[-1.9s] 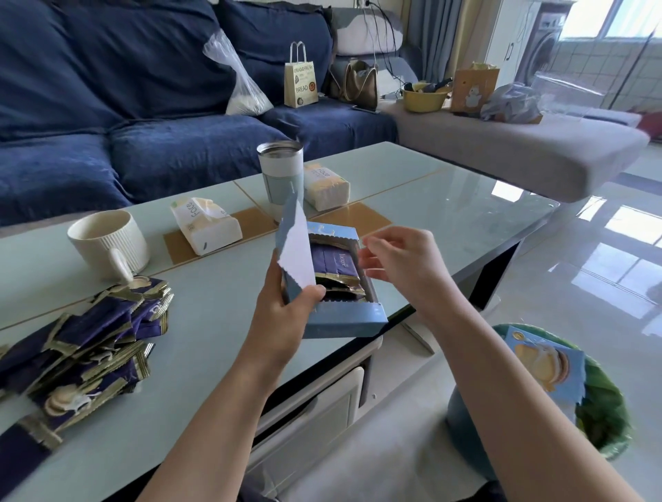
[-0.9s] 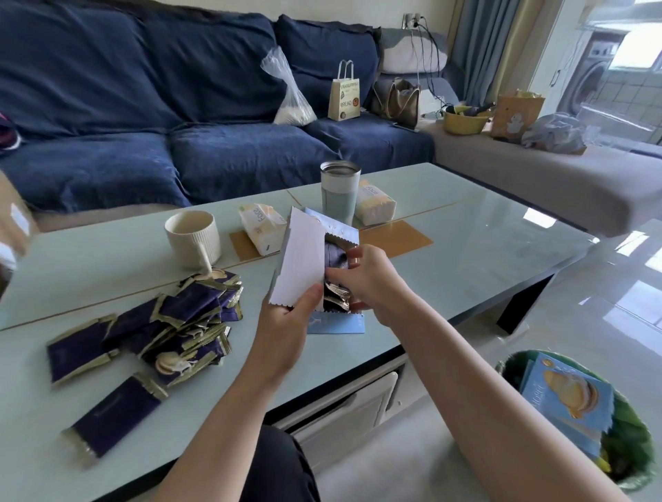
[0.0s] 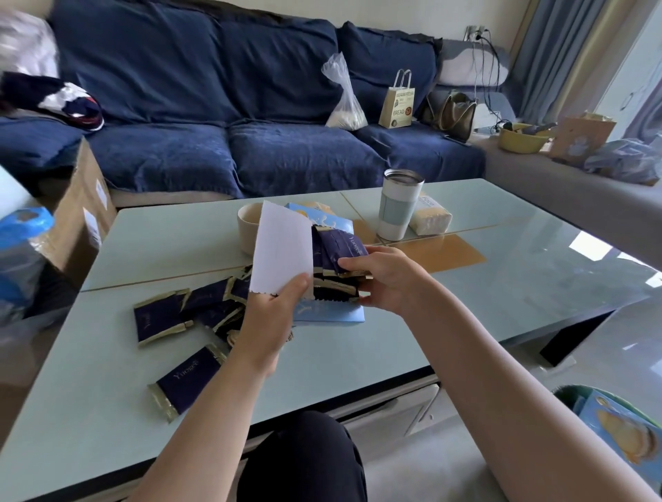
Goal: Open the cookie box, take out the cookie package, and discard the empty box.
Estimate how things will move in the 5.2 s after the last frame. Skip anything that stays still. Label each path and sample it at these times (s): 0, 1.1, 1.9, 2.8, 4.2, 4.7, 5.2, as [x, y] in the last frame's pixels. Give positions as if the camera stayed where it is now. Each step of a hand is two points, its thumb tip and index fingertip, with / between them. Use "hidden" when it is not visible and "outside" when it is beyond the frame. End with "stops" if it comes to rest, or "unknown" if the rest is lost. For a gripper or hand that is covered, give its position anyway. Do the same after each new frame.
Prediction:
light blue cookie box: [316, 271] [291, 269] [307, 275] [328, 275] [314, 269] [324, 272] [377, 278]
small bunch of purple cookie packets: [337, 264] [380, 281] [367, 310] stops
purple cookie packet with gold edges: hidden [298, 280] [317, 286] [332, 294] [391, 253] [381, 296] hidden
left hand: [307, 273]/[302, 260] [272, 273]/[260, 255] [291, 280]/[283, 267] [315, 283]/[310, 267] [289, 280]/[283, 266] [293, 279]/[286, 265] [364, 284]/[347, 268]
right hand: [337, 268]/[337, 257] [386, 287]/[391, 274] [371, 266]/[373, 257] [325, 304]/[324, 259] [404, 253]/[402, 242] [388, 296]/[403, 273] [410, 267]/[391, 278]

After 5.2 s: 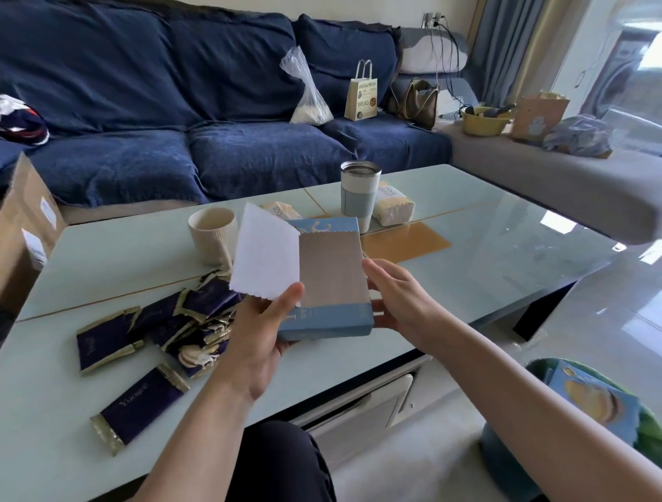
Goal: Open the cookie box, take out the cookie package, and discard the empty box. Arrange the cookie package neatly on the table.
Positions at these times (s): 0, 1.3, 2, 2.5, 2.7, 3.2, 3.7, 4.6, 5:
light blue cookie box: [323, 277] [541, 350] [617, 392] [610, 404] [597, 390] stops
purple cookie packet with gold edges: [140, 407] [140, 407] [140, 407] [140, 407] [140, 407] [140, 407] [140, 407] [154, 392] [147, 389]
left hand: [308, 285]/[295, 270] [547, 364]/[504, 319] [600, 384]/[574, 368] [580, 399]/[568, 373] [564, 381]/[562, 365] [437, 323]/[446, 315] [284, 300]/[296, 294] [183, 396]/[146, 317] [160, 394]/[152, 360]
right hand: [362, 261]/[344, 275] [578, 356]/[558, 362] [646, 398]/[649, 409] [640, 392]/outside [637, 381]/outside [487, 322]/[484, 303] [361, 293]/[354, 285] [216, 322]/[191, 282] [207, 331]/[184, 296]

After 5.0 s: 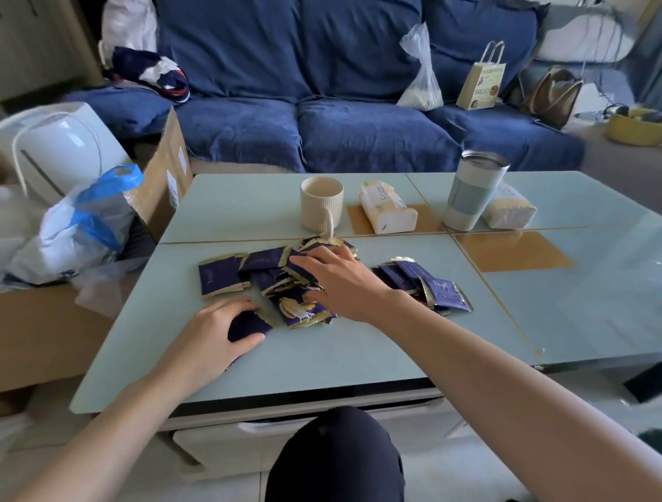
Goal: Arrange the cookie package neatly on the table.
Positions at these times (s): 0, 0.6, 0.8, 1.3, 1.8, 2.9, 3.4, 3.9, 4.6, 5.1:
purple cookie packet with gold edges: [244, 326] [269, 260] [283, 252] [275, 252] [279, 261] hidden hidden hidden hidden hidden
large bunch of purple cookie packets: [295, 279] [310, 279] [318, 276] [310, 278] [306, 276] [411, 266] [406, 288] [407, 289] [407, 289] [409, 277]
left hand: [260, 333]/[258, 302] [282, 266]/[270, 247] [292, 256]/[283, 240] [286, 264]/[258, 236] [290, 283]/[278, 242] [395, 279]/[417, 241] [421, 306]/[394, 252] [410, 305]/[397, 253] [449, 303]/[411, 265] [442, 263]/[410, 248]
right hand: [307, 289]/[293, 252] [350, 256]/[324, 237] [379, 248]/[358, 234] [336, 290]/[336, 239] [325, 284]/[308, 250] [456, 278]/[444, 258] [436, 295]/[444, 255] [441, 286]/[449, 266] [433, 287]/[427, 259] [458, 256]/[462, 255]

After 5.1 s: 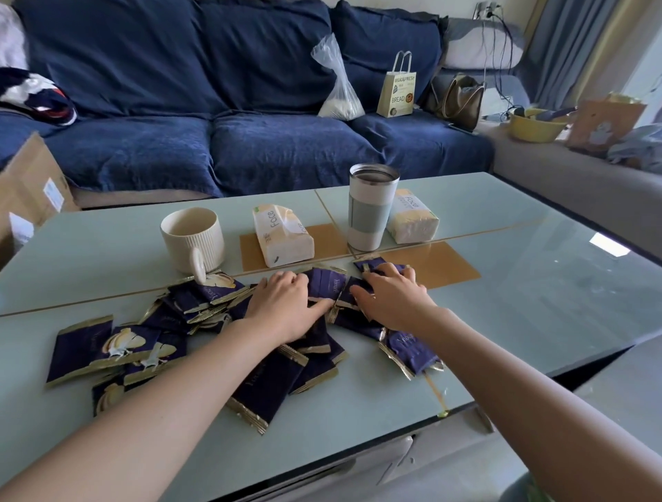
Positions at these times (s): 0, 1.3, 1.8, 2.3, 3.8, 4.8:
purple cookie packet with gold edges: [412, 350] [412, 350] [412, 350] [412, 350] [412, 350] [433, 341]
large bunch of purple cookie packets: [316, 311] [338, 299] [346, 300] [352, 296] [355, 295] [356, 309]
left hand: [334, 298]/[305, 281] [342, 299]/[349, 276] [344, 282]/[345, 259] [357, 287]/[347, 263] [345, 291]/[346, 263] [378, 340]/[377, 304]
right hand: [354, 286]/[365, 281] [373, 306]/[387, 271] [383, 313]/[364, 298] [389, 282]/[380, 277] [417, 245]/[415, 237] [409, 327]/[440, 315]

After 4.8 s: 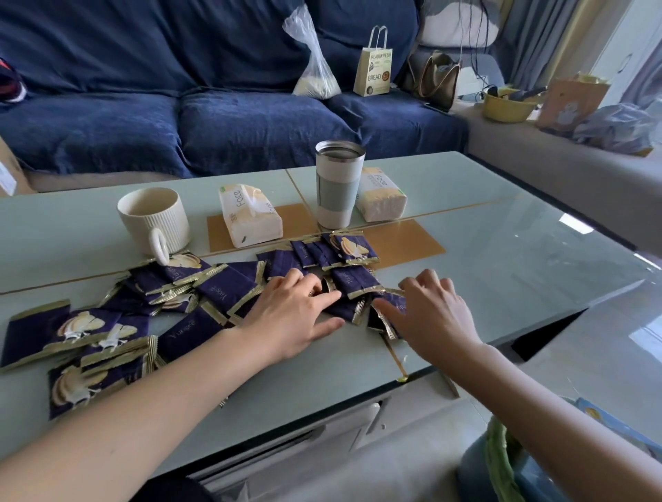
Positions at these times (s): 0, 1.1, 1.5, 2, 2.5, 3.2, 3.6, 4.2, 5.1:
purple cookie packet with gold edges: [391, 311] [394, 297] [412, 282] [403, 289] [406, 288] [394, 286] [398, 276] [397, 287] [399, 292]
large bunch of purple cookie packets: [321, 285] [325, 284] [326, 287] [327, 288] [332, 286] [330, 276] [328, 277] [329, 274] [338, 274]
purple cookie packet with gold edges: [35, 333] [35, 333] [35, 333] [35, 333] [35, 333] [35, 333] [35, 333] [35, 333] [12, 326]
left hand: [342, 313]/[342, 279] [337, 319]/[341, 302] [334, 328]/[334, 299] [354, 333]/[362, 314] [339, 330]/[332, 283] [354, 315]/[350, 284] [352, 315]/[347, 284] [361, 316]/[357, 280] [75, 328]/[86, 308]
right hand: [372, 300]/[403, 287] [375, 304]/[364, 265] [383, 302]/[355, 291] [405, 274]/[392, 261] [381, 303]/[371, 283] [387, 277]/[399, 275] [399, 278]/[405, 277] [392, 301]/[381, 270] [216, 298]/[206, 275]

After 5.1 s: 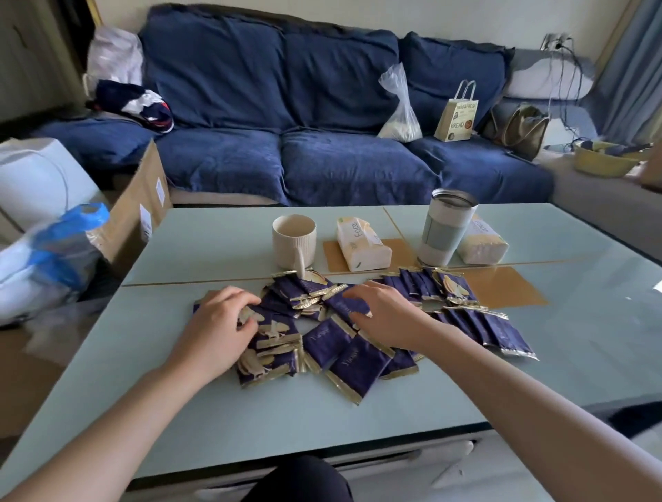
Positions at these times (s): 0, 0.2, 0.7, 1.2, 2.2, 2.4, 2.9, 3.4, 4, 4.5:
purple cookie packet with gold edges: [204, 308] [219, 313] [217, 309] [231, 296] [239, 293] [242, 291] hidden hidden hidden hidden
purple packet with cookie picture: [253, 316] [249, 318] [247, 316] [244, 304] [248, 295] [249, 294] [238, 291] stops
purple cookie packet with gold edges: hidden hidden hidden hidden hidden hidden hidden hidden [302, 293] [334, 279]
left hand: [251, 318]/[258, 304] [227, 328]/[227, 306] [222, 327]/[224, 307] [233, 317]/[242, 281] [247, 307]/[243, 282] [245, 304]/[242, 278] [279, 334]/[276, 306] [278, 339]/[276, 312] [268, 343]/[267, 328] [261, 343]/[264, 324]
right hand: [351, 312]/[340, 292] [320, 312]/[306, 286] [302, 312]/[294, 280] [288, 303]/[293, 292] [297, 308]/[298, 283] [294, 308]/[297, 281] [330, 313]/[336, 288] [295, 330]/[304, 315] [305, 301]/[307, 304] [355, 281]/[352, 282]

